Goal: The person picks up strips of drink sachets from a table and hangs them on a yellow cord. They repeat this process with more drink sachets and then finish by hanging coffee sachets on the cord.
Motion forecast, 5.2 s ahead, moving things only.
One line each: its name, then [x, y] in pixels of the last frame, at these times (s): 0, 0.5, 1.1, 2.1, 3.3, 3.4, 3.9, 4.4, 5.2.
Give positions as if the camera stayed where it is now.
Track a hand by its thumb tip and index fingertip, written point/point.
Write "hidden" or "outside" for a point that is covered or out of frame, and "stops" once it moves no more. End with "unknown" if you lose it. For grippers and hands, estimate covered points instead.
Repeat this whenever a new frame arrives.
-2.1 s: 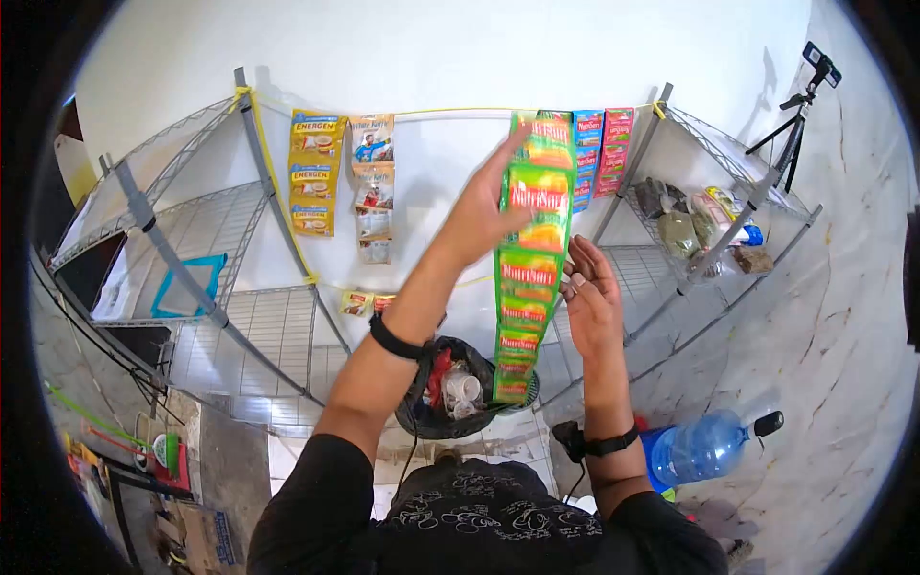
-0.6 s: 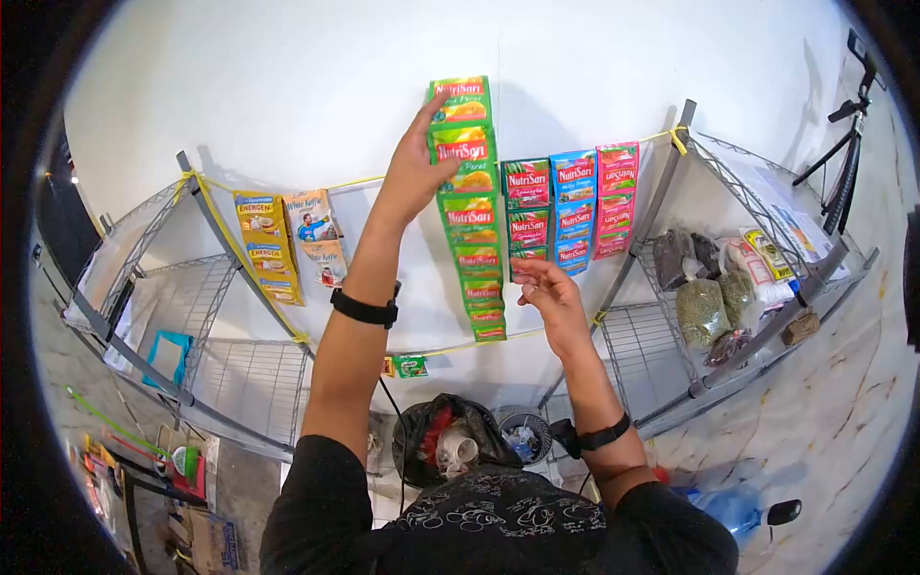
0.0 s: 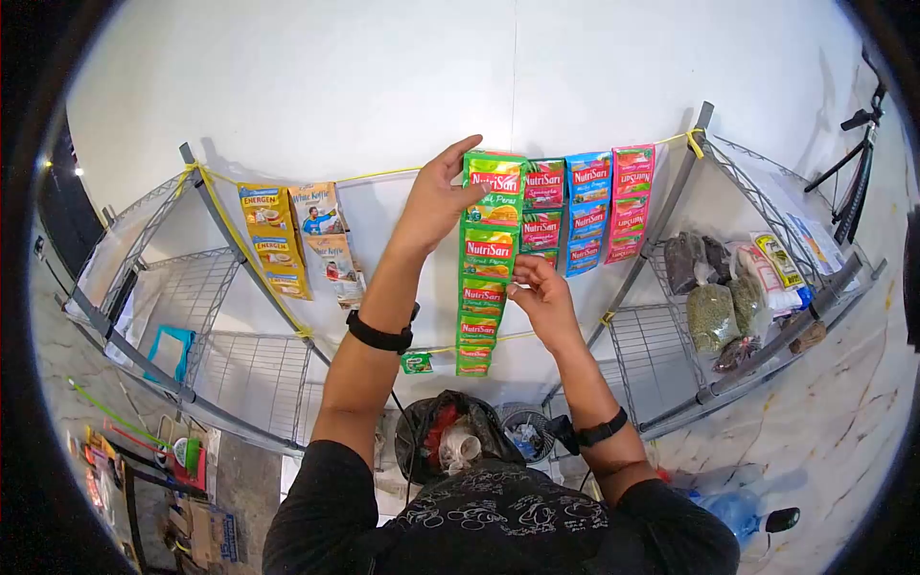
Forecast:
light green NutriSari sachet strip: [487, 256] [487, 234] [495, 255] [479, 239] [485, 237] [481, 226] [486, 254] [494, 239] [495, 244]
left hand: [489, 191]/[480, 141] [480, 141]/[471, 113] [476, 173]/[471, 147] [476, 172]/[469, 170] [482, 154]/[485, 164] [478, 142]/[480, 152] [482, 221]/[479, 218] [488, 197]/[484, 185] [570, 232]/[565, 197]
right hand: [508, 289]/[510, 262] [510, 274]/[521, 243] [519, 253]/[513, 231] [540, 254]/[550, 216] [523, 233]/[519, 212] [526, 234]/[520, 215] [541, 252]/[536, 237] [546, 253]/[541, 241] [614, 219]/[620, 197]

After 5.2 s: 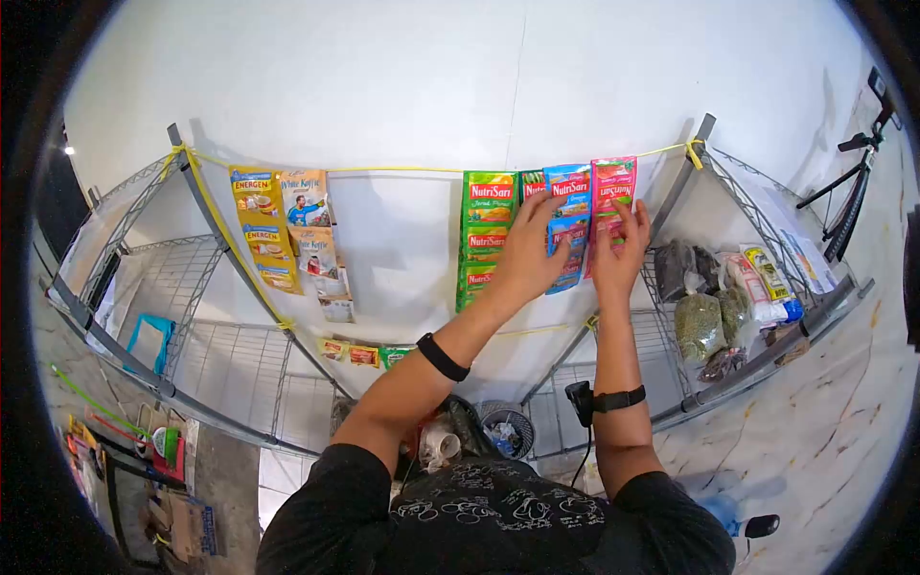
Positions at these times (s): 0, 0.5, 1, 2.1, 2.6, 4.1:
pink NutriSari sachet strip: [612, 206] [639, 199] [647, 203] [634, 212] stops
light blue NutriSari sachet strip: [568, 223] [601, 200] [603, 211] [588, 226] stops
left hand: [565, 236]/[563, 201] [604, 226]/[605, 188] [599, 237]/[603, 198] [542, 314]/[561, 319] [485, 391]/[532, 371] unknown
right hand: [609, 224]/[617, 203] [649, 208]/[655, 190] [657, 210]/[661, 192] [572, 299]/[585, 268] [461, 468]/[503, 433] unknown

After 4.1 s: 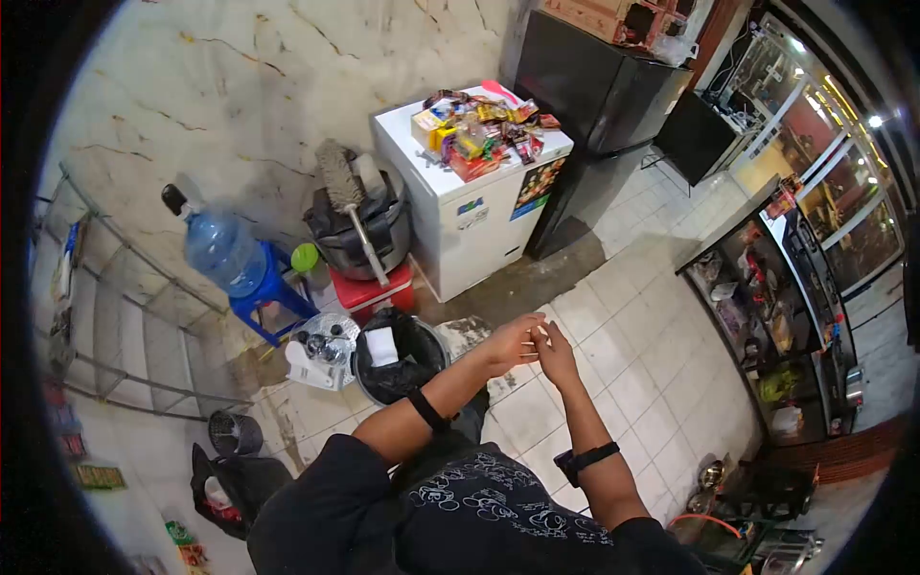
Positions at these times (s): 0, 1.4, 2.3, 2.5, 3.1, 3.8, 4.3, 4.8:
red Good Day sachet strip: hidden [491, 93] [508, 111] [511, 110] [520, 79] [552, 25] [558, 20] [549, 81]
blue Good Day sachet strip: hidden [451, 102] [451, 102] [451, 102] [476, 87] [557, 38] [560, 38] [548, 124]
left hand: [537, 317]/[546, 319] [522, 116]/[517, 118] [512, 108]/[504, 107] [513, 113]/[501, 112] [505, 124]/[492, 119] [505, 119]/[480, 115] [554, 77]/[558, 87] [539, 94]/[521, 76]
right hand: [538, 330]/[539, 321] [498, 121]/[485, 100] [532, 113]/[517, 98] [529, 115]/[512, 95] [531, 79]/[518, 67] [565, 24]/[555, 11] [569, 19]/[562, 3] [594, 85]/[573, 49]

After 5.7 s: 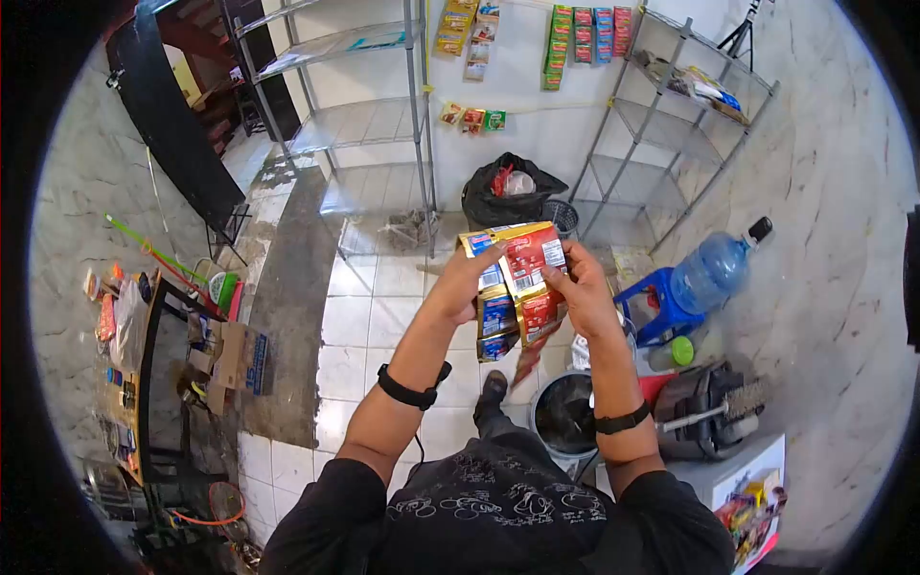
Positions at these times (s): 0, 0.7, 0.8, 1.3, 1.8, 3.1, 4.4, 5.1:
red Good Day sachet strip: [536, 285] [531, 108] [529, 107] [521, 41] [508, 23] [538, 27] [541, 7] [538, 19]
blue Good Day sachet strip: [492, 298] [538, 188] [532, 169] [500, 91] [475, 39] [528, 48] [530, 13] [528, 41]
left hand: [504, 245]/[511, 241] [528, 122]/[541, 131] [528, 115]/[536, 118] [528, 52]/[527, 50] [506, 24]/[502, 24] [541, 25]/[539, 20] [540, 1]/outside [533, 26]/[531, 22]
right hand: [544, 267]/[545, 248] [532, 143]/[527, 140] [526, 133]/[521, 127] [528, 60]/[536, 57] [535, 52]/[534, 44] [544, 13]/[547, 3] [548, 3]/outside [548, 4]/outside

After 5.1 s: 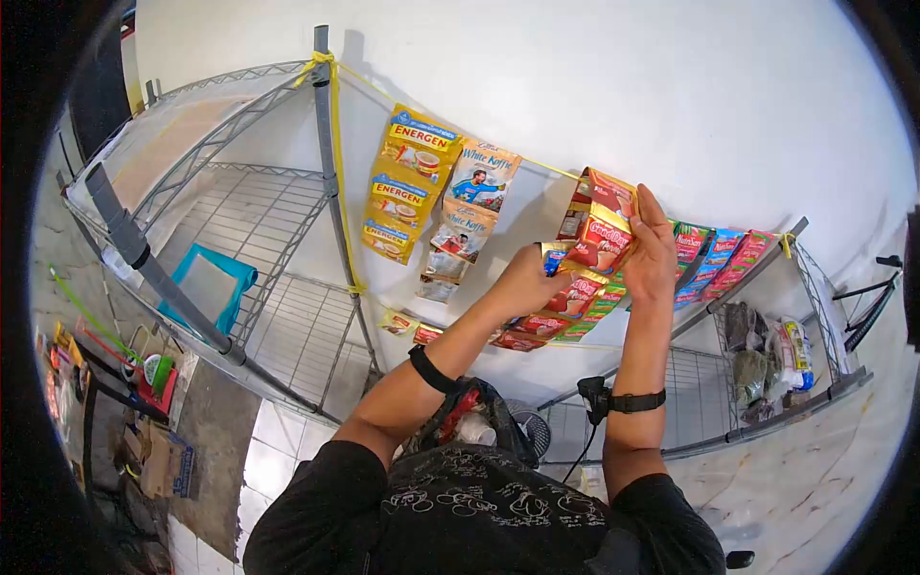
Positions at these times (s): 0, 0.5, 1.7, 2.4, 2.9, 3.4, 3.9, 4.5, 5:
blue Good Day sachet strip: [552, 260] [569, 212] [562, 310] [574, 207] [572, 206] [553, 256] [568, 231] [551, 221] [525, 241]
left hand: [570, 274]/[572, 254] [598, 230]/[590, 213] [579, 314]/[588, 295] [594, 261]/[564, 205] [581, 171]/[576, 151] [573, 167]/[546, 137] [569, 214]/[534, 161] [546, 191]/[552, 166] [523, 217]/[532, 207]
right hand: [630, 220]/[636, 187] [652, 235]/[667, 191] [628, 252]/[595, 227] [568, 288]/[566, 266] [580, 263]/[606, 212] [579, 265]/[609, 204] [601, 228]/[621, 192] [571, 241]/[593, 199] [560, 250]/[571, 219]

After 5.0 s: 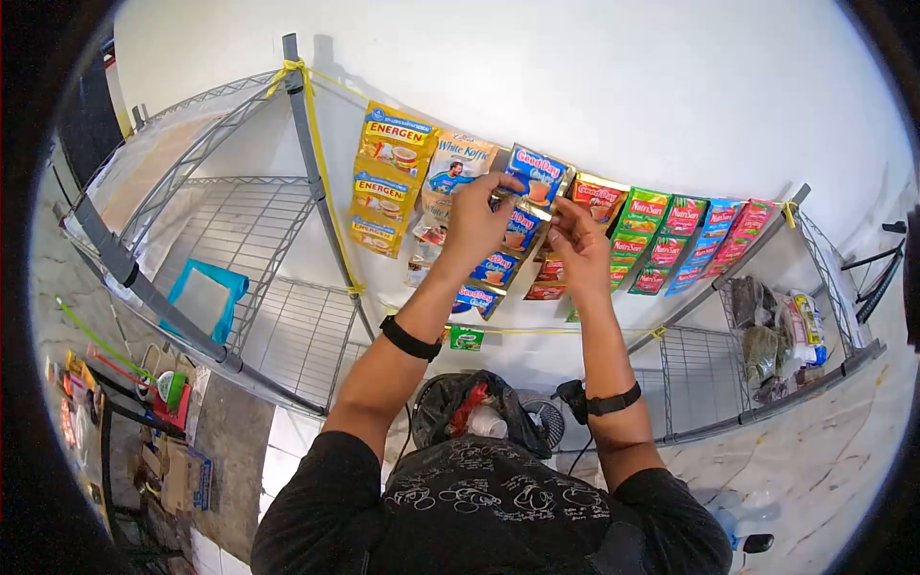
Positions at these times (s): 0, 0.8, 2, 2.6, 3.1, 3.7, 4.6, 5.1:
White Koffie sachet strip: [444, 204] [444, 204] [445, 215] [449, 217] [457, 219] [449, 219] stops
left hand: [506, 203]/[515, 191] [513, 253]/[522, 237] [448, 235]/[418, 216] [444, 235]/[439, 234] [427, 242]/[439, 247] [419, 365]/[436, 372] [462, 502]/[497, 502] outside
right hand: [548, 233]/[556, 200] [557, 264]/[562, 232] [467, 272]/[475, 242] [457, 258]/[455, 260] [459, 256]/[458, 255] [418, 342]/[416, 334] [436, 541]/[458, 511] outside

